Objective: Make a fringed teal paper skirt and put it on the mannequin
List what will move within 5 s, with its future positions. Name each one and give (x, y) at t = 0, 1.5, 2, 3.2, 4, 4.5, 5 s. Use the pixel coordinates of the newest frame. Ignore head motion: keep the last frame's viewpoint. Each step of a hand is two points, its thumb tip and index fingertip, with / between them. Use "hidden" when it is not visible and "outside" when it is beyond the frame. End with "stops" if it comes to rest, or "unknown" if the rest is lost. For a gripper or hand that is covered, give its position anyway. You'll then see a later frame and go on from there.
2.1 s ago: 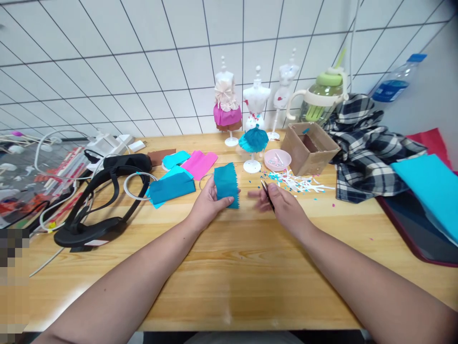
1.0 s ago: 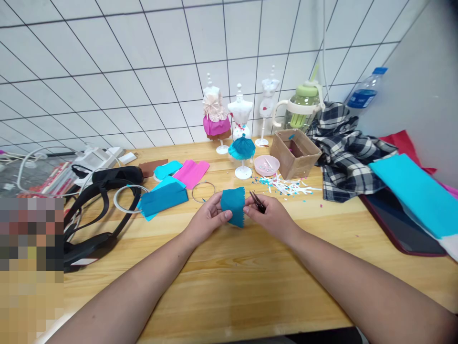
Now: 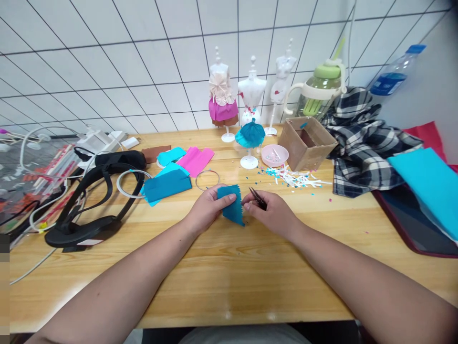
black thread snips: (258, 199) (253, 209) stops
left hand: (238, 196)/(234, 196) (244, 205)/(240, 209) stops
right hand: (245, 206)/(243, 206) (248, 196)/(258, 217) (249, 198)/(259, 215) stops

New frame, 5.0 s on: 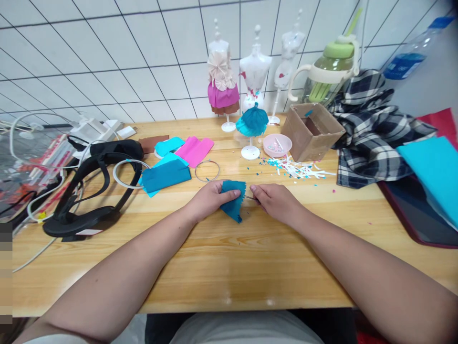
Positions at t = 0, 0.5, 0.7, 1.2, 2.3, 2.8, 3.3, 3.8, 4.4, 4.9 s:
fringed teal paper piece: (233, 200) (233, 200) (233, 201) (233, 201) (233, 199) (232, 198) (233, 197) (218, 200) (232, 199) (238, 181)
black thread snips: (253, 198) (253, 199) (253, 200) (253, 200) (259, 190) (258, 191) (282, 170) (262, 209) (256, 179) (269, 182)
left hand: (244, 194)/(239, 197) (246, 196)/(239, 199) (245, 196)/(239, 199) (245, 196)/(240, 198) (244, 194)/(240, 196) (244, 194)/(241, 196) (241, 189)/(240, 191) (227, 195)/(233, 187) (236, 192)/(231, 165) (237, 207)/(239, 202)
right hand: (251, 186)/(261, 205) (250, 188)/(261, 204) (250, 188)/(261, 205) (249, 189)/(261, 205) (245, 198)/(247, 200) (243, 197)/(246, 198) (271, 171)/(269, 181) (248, 200)/(240, 206) (258, 189)/(251, 181) (246, 211)/(241, 205)

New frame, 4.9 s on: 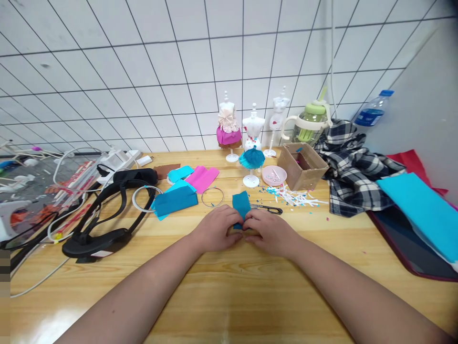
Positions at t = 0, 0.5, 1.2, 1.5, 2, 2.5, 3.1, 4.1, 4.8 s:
fringed teal paper piece: (241, 207) (241, 208) (243, 208) (243, 208) (241, 210) (242, 212) (243, 216) (242, 220) (244, 222)
right hand: (248, 237)/(244, 230) (246, 227)/(246, 229) (248, 224)/(249, 228) stops

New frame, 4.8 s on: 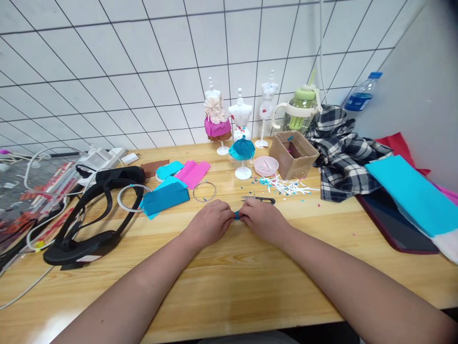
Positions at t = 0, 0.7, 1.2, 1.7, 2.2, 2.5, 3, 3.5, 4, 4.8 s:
fringed teal paper piece: (237, 215) (236, 217) (239, 217) (233, 202) (233, 200) (230, 199) (236, 210) (236, 210) (227, 211) (227, 212)
left hand: (232, 218)/(235, 220) (232, 217)/(231, 218) (235, 218)/(234, 220) (236, 207)/(236, 203) (237, 205)/(233, 201) (232, 202)/(231, 201) (234, 212)/(238, 212) (235, 211)/(236, 210) (232, 211)/(233, 212) (232, 211)/(231, 213)
right hand: (243, 216)/(242, 219) (242, 219)/(240, 216) (241, 219)/(240, 219) (237, 206)/(237, 207) (236, 203)/(235, 203) (235, 205)/(234, 199) (238, 210)/(238, 212) (238, 207)/(240, 210) (273, 175)/(272, 171) (270, 198)/(271, 197)

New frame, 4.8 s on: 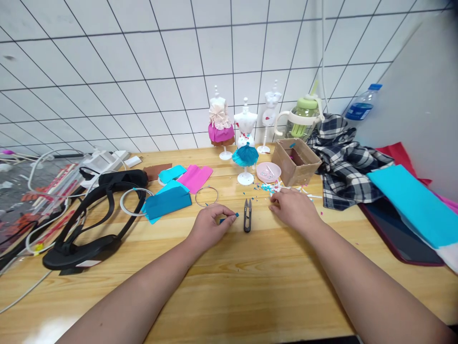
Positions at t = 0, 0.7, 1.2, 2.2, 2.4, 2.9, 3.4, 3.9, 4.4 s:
fringed teal paper piece: (230, 218) (230, 218) (231, 215) (239, 219) (238, 218) (235, 216) (243, 229) (232, 226) (235, 226)
small white tape strip: hidden (272, 192) (244, 219) (243, 221) (242, 220) (239, 220) hidden hidden hidden
left hand: (235, 217)/(234, 219) (235, 216)/(234, 218) (236, 215)/(235, 218) (242, 220)/(239, 222) (240, 218)/(239, 220) (237, 214)/(237, 219) (241, 231)/(241, 235) (240, 217)/(239, 223) (243, 218)/(241, 224)
right hand: (273, 204)/(273, 203) (271, 193)/(270, 196) (241, 219)/(245, 222) (241, 220)/(245, 222) (240, 219)/(245, 221) (239, 224)/(240, 221) (247, 224)/(247, 226) (241, 220)/(243, 222) (242, 221)/(239, 215)

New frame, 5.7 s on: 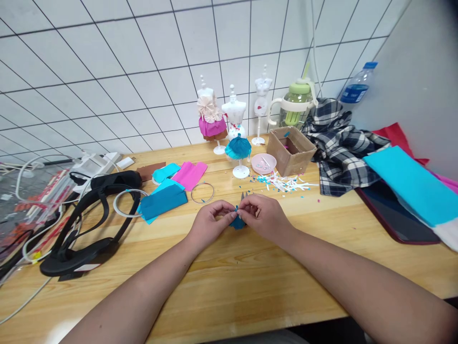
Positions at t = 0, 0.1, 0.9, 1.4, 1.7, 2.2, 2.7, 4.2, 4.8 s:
fringed teal paper piece: (238, 220) (238, 220) (239, 222) (235, 214) (234, 213) (239, 198) (234, 202) (236, 204) (240, 207)
left hand: (239, 214)/(236, 214) (239, 214)/(236, 215) (239, 217)/(239, 216) (235, 210)/(234, 210) (231, 204)/(230, 207) (227, 200)/(233, 216) (236, 212)/(232, 215) (231, 207)/(230, 209) (235, 212)/(234, 212)
right hand: (240, 213)/(241, 212) (240, 211)/(240, 206) (240, 213)/(237, 213) (238, 215)/(238, 209) (240, 208)/(243, 207) (248, 204)/(244, 206) (243, 210)/(240, 215) (242, 214)/(238, 206) (241, 204)/(240, 205)

